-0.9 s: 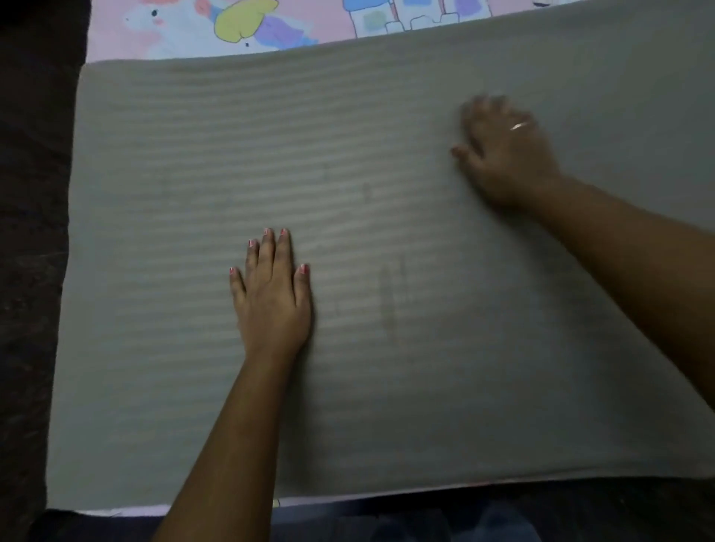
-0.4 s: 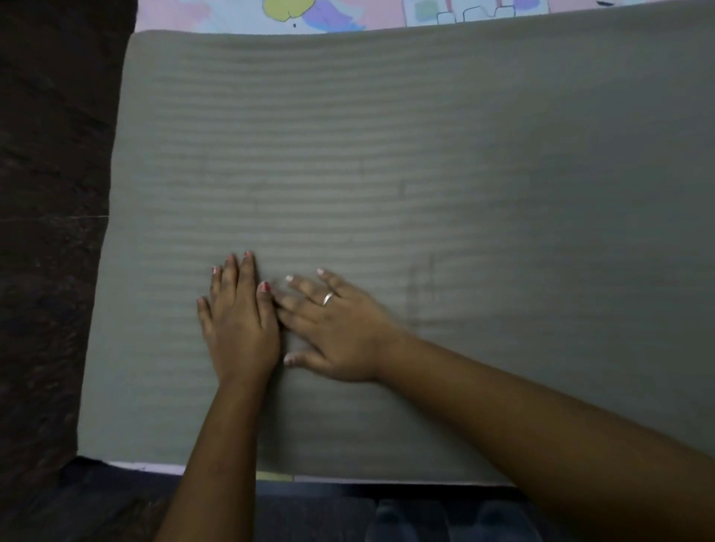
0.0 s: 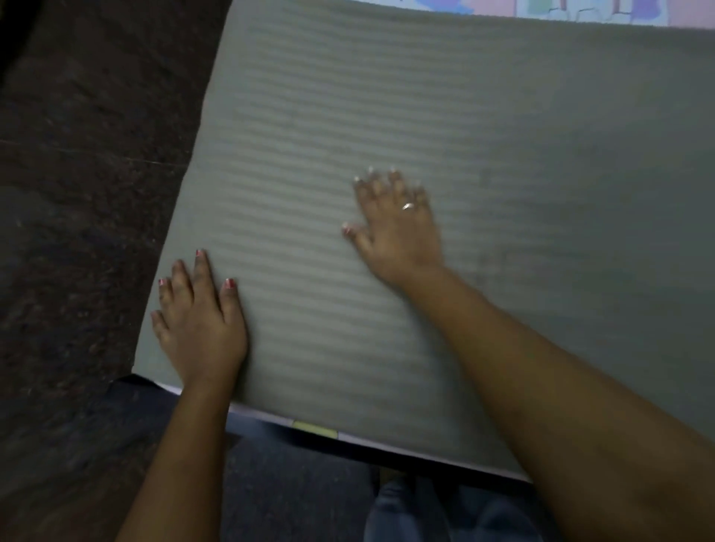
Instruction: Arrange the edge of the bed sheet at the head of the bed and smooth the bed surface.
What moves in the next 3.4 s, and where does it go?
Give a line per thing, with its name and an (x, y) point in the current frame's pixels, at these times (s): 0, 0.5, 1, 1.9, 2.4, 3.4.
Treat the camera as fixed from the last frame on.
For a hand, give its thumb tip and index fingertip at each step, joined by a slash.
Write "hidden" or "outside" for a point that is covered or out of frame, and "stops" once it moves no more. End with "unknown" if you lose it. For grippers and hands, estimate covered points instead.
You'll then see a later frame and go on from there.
left hand: (227, 283)/(196, 254) (176, 313)/(139, 282) (553, 320)/(525, 271) outside outside outside
right hand: (347, 225)/(360, 181) (218, 364)/(200, 335) (535, 321)/(526, 285) outside outside outside

